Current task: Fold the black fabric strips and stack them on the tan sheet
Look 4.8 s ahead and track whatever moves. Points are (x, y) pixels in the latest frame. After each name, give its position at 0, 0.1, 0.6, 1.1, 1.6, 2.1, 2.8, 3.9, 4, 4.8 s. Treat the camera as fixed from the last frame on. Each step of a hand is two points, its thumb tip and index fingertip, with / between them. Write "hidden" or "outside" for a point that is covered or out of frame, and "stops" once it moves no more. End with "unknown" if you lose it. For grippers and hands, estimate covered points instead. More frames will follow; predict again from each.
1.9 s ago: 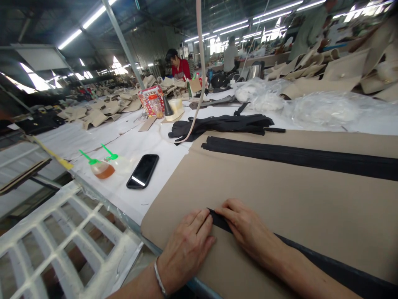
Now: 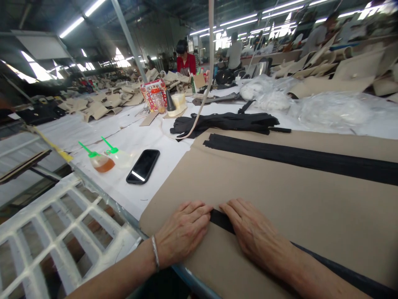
black fabric strip: (308, 254) (317, 257) (340, 267) (343, 268) (371, 280) outside outside outside outside outside
left hand: (205, 226)/(214, 219) (205, 225)/(214, 220) (210, 221)/(225, 214) (211, 223)/(229, 215) (210, 224)/(236, 220) (228, 224)/(249, 225) (257, 249)/(287, 245) outside outside outside
right hand: (238, 222)/(220, 213) (238, 223)/(225, 221) (240, 227)/(235, 229) (247, 231)/(239, 230) (274, 245)/(260, 242) (299, 258)/(281, 252) (332, 274)/(330, 283) outside outside outside

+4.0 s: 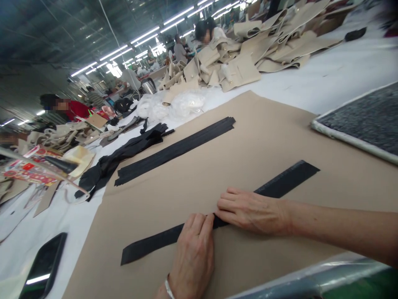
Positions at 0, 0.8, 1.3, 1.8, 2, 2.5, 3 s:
black fabric strip: (219, 221) (235, 215) (238, 214) (207, 225) (226, 221) (231, 219) (236, 218)
left hand: (209, 231)/(219, 215) (207, 230)/(228, 210) (217, 227)/(234, 214) (241, 217)/(260, 209) (268, 210)/(281, 207) (270, 211)/(285, 195) (270, 209)/(288, 194)
right hand: (226, 218)/(229, 221) (258, 208)/(254, 211) (278, 202)/(269, 206) (296, 200)/(284, 202) (296, 200)/(287, 202) (317, 195)/(309, 199) (338, 190)/(316, 191)

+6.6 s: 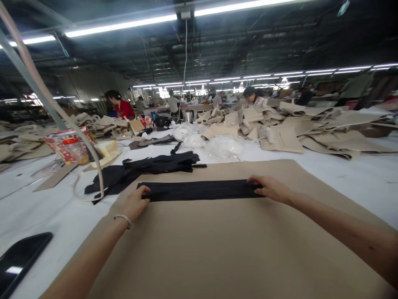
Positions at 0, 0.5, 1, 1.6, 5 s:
black fabric strip: (202, 194) (195, 204) stops
right hand: (257, 189)/(248, 183) (304, 221)/(290, 215) unknown

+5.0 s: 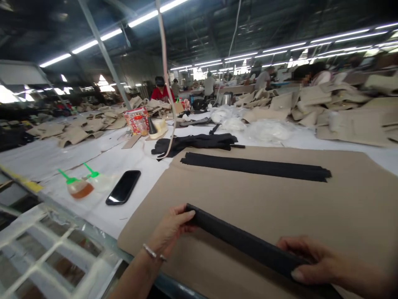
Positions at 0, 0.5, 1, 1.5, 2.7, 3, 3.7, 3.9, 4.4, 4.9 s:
black fabric strip: (249, 244) (255, 252) (230, 241) (234, 237) (227, 233) (228, 232) (224, 231) (223, 231) (221, 230) (233, 233)
right hand: (296, 273)/(274, 264) outside (229, 222)/(225, 211) (186, 218)/(180, 217) (184, 215)/(175, 219) (184, 219)/(176, 222) (185, 221)/(172, 215) (185, 220)/(171, 215) (183, 221)/(171, 216) (190, 217)/(179, 213)

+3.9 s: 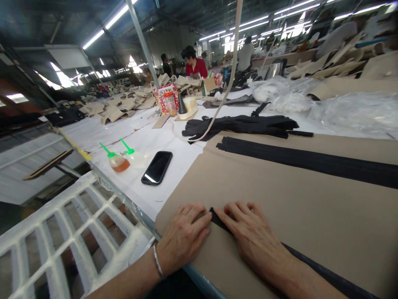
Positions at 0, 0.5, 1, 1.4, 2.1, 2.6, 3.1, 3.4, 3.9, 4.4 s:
black fabric strip: (305, 260) (302, 257) (328, 270) (228, 224) (233, 227) (241, 232) (256, 240) (268, 247) outside outside
left hand: (206, 227)/(214, 217) (206, 227)/(214, 217) (208, 224)/(217, 219) (206, 218)/(220, 217) (211, 221)/(230, 216) (214, 224)/(234, 219) (219, 225)/(237, 221) (220, 225)/(242, 226) (279, 257)/(302, 255) (276, 262)/(308, 260)
right hand: (232, 222)/(214, 212) (230, 223)/(214, 212) (239, 220)/(223, 211) (237, 222)/(234, 227) (248, 232)/(238, 231) (260, 241)/(246, 236) (282, 252)/(270, 253) (302, 265)/(286, 264) (316, 273)/(302, 269) outside

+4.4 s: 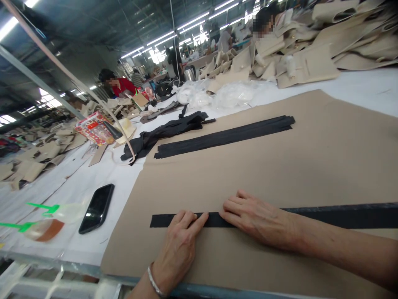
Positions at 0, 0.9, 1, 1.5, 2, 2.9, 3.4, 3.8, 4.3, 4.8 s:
black fabric strip: (295, 213) (258, 220) (265, 223) (280, 222) (287, 222) (272, 225) (276, 225) (287, 225) (294, 225) (302, 224)
left hand: (193, 228)/(209, 213) (226, 220)/(242, 210) (245, 224)/(261, 214) (251, 230)/(268, 214) (248, 228)/(272, 214) (320, 230)/(338, 218) (311, 228)/(344, 216) (342, 225)/(366, 221) (364, 231)/(384, 218) (362, 233)/(396, 219)
right hand: (232, 218)/(229, 223) (273, 219)/(273, 227) (272, 219)/(272, 226) (307, 221)/(298, 224) (343, 222)/(324, 224) (382, 226)/(370, 228) outside/(393, 228) outside outside outside

